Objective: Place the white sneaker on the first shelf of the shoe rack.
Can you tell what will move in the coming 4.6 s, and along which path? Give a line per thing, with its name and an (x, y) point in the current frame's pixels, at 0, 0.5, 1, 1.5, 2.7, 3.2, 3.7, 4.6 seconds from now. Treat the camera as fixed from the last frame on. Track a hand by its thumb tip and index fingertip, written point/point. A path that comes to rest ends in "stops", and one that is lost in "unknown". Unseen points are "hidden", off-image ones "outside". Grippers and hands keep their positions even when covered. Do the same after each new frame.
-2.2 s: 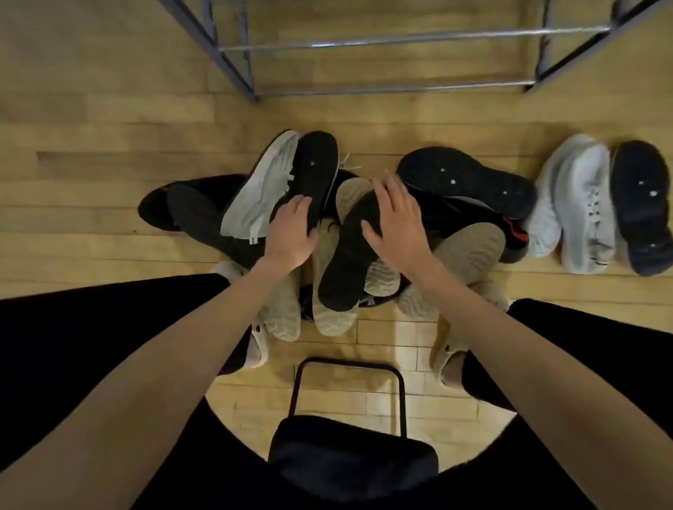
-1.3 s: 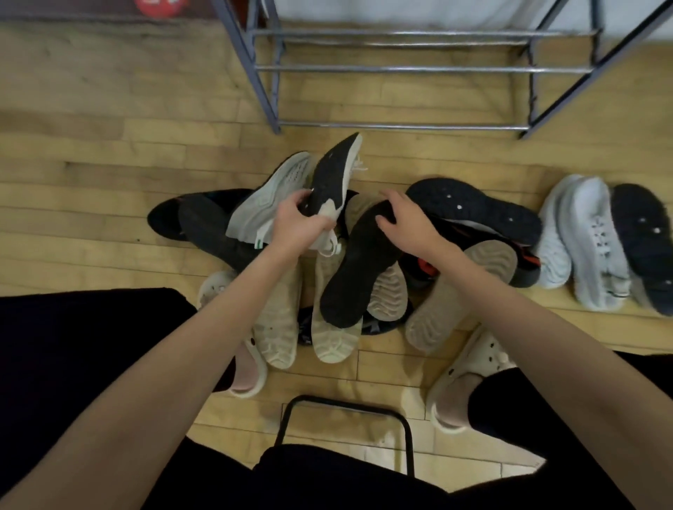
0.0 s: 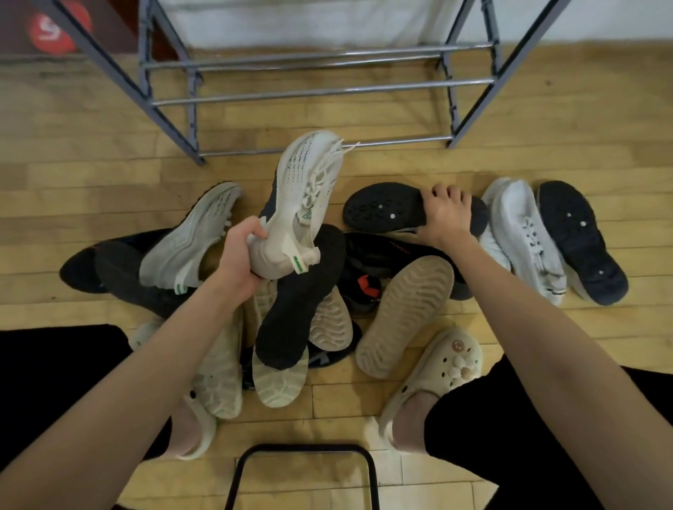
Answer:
white sneaker with green heel tab: (299, 205) (290, 236) (279, 251) (232, 268) (281, 252) (292, 248) (297, 204) (275, 114)
white sneaker with green heel tab: (190, 240) (190, 240) (190, 240) (190, 240) (190, 240) (199, 232) (199, 183) (208, 112)
black sneaker with green stripes and white midsole: (412, 210) (422, 235) (418, 252) (401, 288) (370, 279) stops
left hand: (272, 236)/(286, 227) (261, 263)/(285, 249) (242, 287)/(276, 263) (201, 305)/(220, 278) (237, 287)/(246, 293) (193, 270)/(153, 252) (175, 228)/(179, 228) (211, 152)/(215, 146)
right hand: (417, 232)/(428, 196) (428, 229)/(417, 244) (411, 253)/(392, 252) (401, 314)/(386, 301) (285, 254)/(295, 248) (295, 263)/(301, 245) (308, 206)/(315, 194) (293, 128)/(293, 115)

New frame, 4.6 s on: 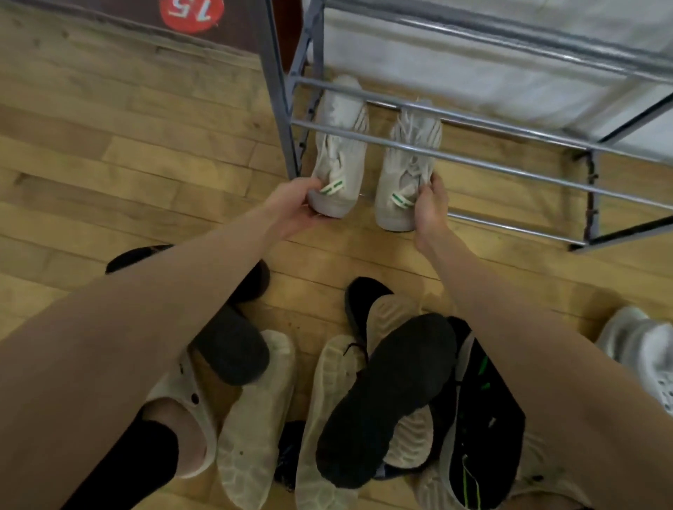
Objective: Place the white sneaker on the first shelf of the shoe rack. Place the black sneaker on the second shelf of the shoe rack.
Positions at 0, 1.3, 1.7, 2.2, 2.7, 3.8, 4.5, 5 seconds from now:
white sneaker with green heel tab: (408, 168) (399, 158) stops
black sneaker with gray stripes: (385, 397) (385, 397) (390, 396) (370, 342) (400, 344) (426, 355) (461, 383) (481, 371)
dark shoe with flat gray sole: (223, 336) (223, 336) (223, 336) (223, 336) (181, 334) (288, 283) (300, 238) (300, 238)
black sneaker with red accents: (365, 305) (365, 305) (365, 305) (365, 305) (365, 305) (365, 305) (362, 310) (400, 282)
left hand: (327, 191)/(330, 183) (335, 400)/(335, 400) (340, 449)/(332, 428) (322, 415)/(318, 378) (267, 348)/(256, 340) (307, 321)/(268, 307) (371, 285)/(349, 274) (387, 250)/(386, 234)
right hand: (424, 189)/(423, 173) (418, 377)/(459, 365) (404, 407)/(430, 403) (371, 367)/(395, 349) (394, 356)/(402, 339) (430, 360)/(437, 358) (467, 387)/(477, 384) (480, 382)/(496, 383)

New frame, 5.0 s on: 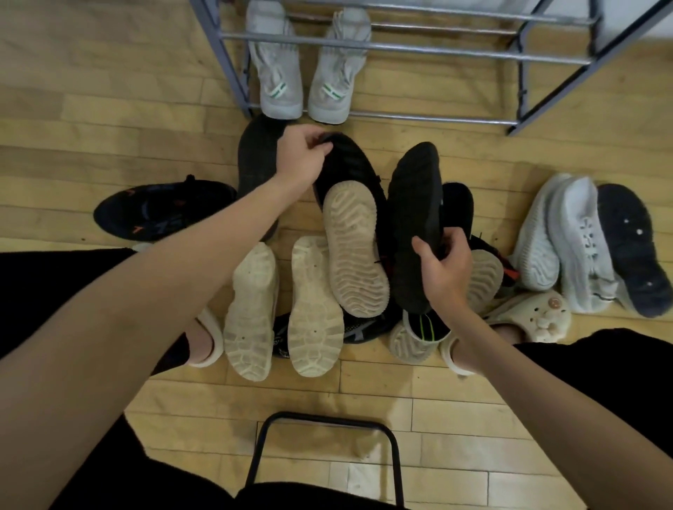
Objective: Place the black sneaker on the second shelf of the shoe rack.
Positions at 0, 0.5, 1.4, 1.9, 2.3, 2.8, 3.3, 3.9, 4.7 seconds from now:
black sneaker with gray stripes: (415, 225) (415, 218) (396, 226) (357, 232) (331, 220) (316, 220) (356, 204) (377, 220) (398, 241)
black sneaker with red accents: (347, 174) (333, 193) (296, 196) (247, 190) (237, 189) stops
black sneaker with blue and orange markings: (164, 208) (164, 208) (164, 208) (164, 208) (149, 210) (145, 180) (172, 164) (228, 211) (271, 253)
left hand: (328, 143)/(327, 131) (309, 202)/(325, 182) (271, 235)/(266, 209) (210, 232)/(202, 230) (162, 220)/(147, 225) (157, 198)/(147, 193) (186, 176)/(186, 172) (235, 212)/(242, 220) (263, 227)/(259, 223)
right hand: (417, 235)/(431, 235) (417, 224)/(429, 224) (401, 231)/(408, 226) (364, 237)/(368, 231) (335, 223)/(346, 219) (319, 220)/(331, 217) (361, 205)/(373, 201) (383, 231)/(383, 222) (397, 246)/(413, 241)

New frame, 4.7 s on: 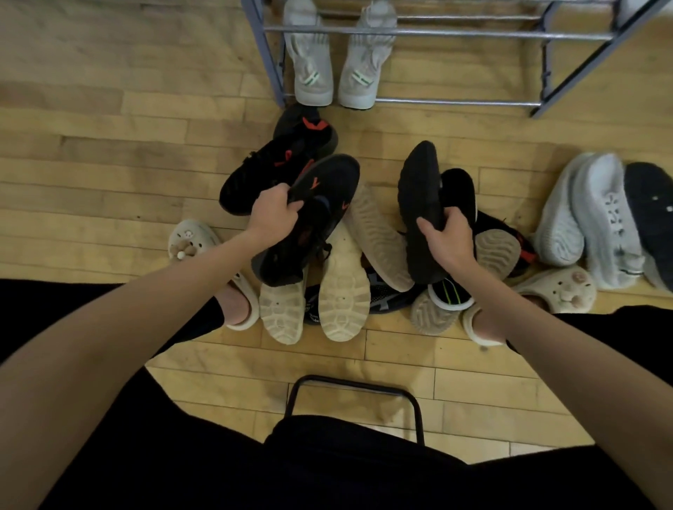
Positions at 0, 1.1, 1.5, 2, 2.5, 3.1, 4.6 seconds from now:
black sneaker with gray stripes: (422, 211) (416, 219) (460, 207) (523, 189) (526, 188) (482, 246) (517, 37)
black sneaker with gray stripes: (376, 297) (384, 298) (349, 297) (366, 251) (369, 187) (348, 166) (449, 42)
left hand: (299, 200)/(294, 197) (329, 334)/(310, 289) (328, 282)/(316, 296) (312, 269)/(327, 258) (291, 241)/(338, 240) (338, 215)/(347, 200) (440, 93)/(407, 68)
right hand: (421, 215)/(437, 213) (419, 211)/(439, 208) (463, 186)/(466, 190) (530, 187)/(511, 191) (516, 192)/(504, 188) (460, 230)/(460, 223) (501, 84)/(518, 62)

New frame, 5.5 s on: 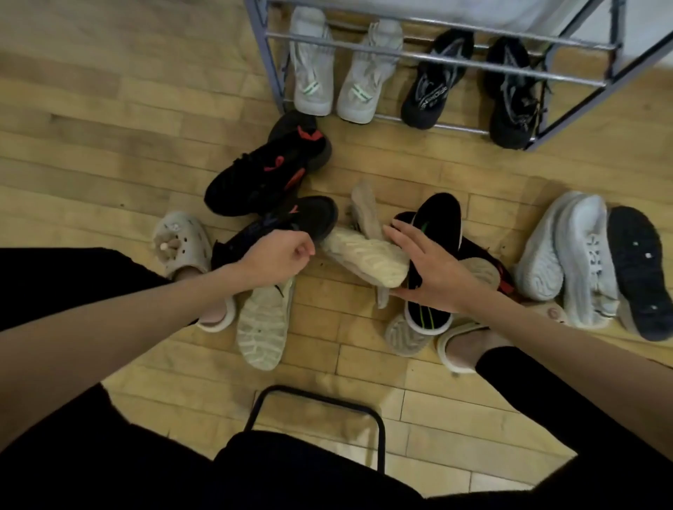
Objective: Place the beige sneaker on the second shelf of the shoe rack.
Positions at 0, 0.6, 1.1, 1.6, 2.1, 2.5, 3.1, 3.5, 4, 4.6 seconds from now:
chunky beige sneaker: (265, 319) (265, 319) (277, 315) (303, 307) (321, 220) (324, 212) (336, 214) (316, 148) (323, 29) outside
chunky beige sneaker: (365, 256) (361, 258) (387, 281) (419, 280) (410, 269) (401, 268) (409, 256) (436, 171) (427, 34) outside
right hand: (389, 290)/(386, 226) (387, 239)/(384, 221) (403, 234)/(412, 246) (445, 229)/(455, 246) (427, 212)/(435, 209) (380, 263)/(444, 248) (377, 263)/(439, 238) (426, 175)/(452, 170) (400, 33)/(457, 16) outside

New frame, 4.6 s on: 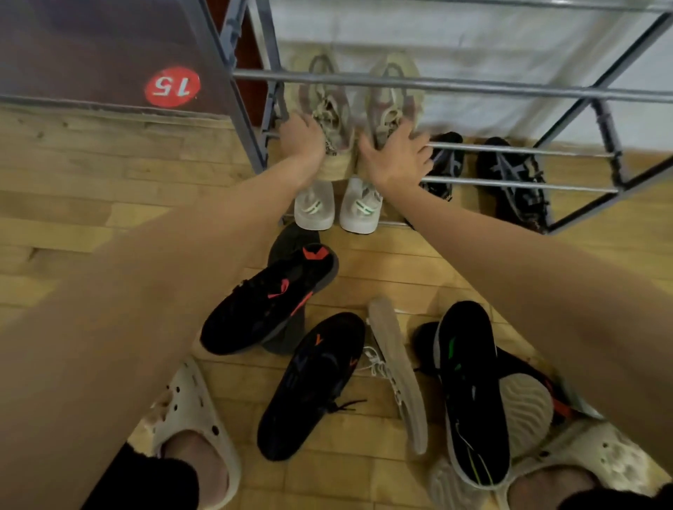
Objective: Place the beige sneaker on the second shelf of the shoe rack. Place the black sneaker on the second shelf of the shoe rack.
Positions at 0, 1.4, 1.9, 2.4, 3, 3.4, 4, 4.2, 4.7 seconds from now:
black sneaker with red accents: (269, 300) (269, 300) (258, 303) (428, 321) (606, 348) outside (551, 364) (530, 365) (441, 345)
black sneaker with blue and orange markings: (311, 385) (311, 385) (311, 373) (291, 379) (460, 327) (519, 254) (474, 342) (419, 366) (324, 435)
chunky beige sneaker: (320, 114) (325, 130) stops
chunky beige sneaker: (392, 110) (392, 129) stops
left hand: (299, 115)/(302, 126) (313, 439)/(277, 383) (317, 435)/(280, 382) (294, 413)/(298, 398) (434, 372)/(420, 351) (495, 287)/(479, 282) (393, 360)/(415, 357) (374, 374)/(383, 364) (303, 444)/(317, 435)
right hand: (363, 132)/(404, 122) (317, 286)/(277, 252) (294, 324)/(285, 272) (421, 305)/(424, 302) (634, 333)/(588, 304) outside/(667, 282) (570, 353)/(532, 340) (545, 352)/(518, 348) (444, 334)/(432, 338)

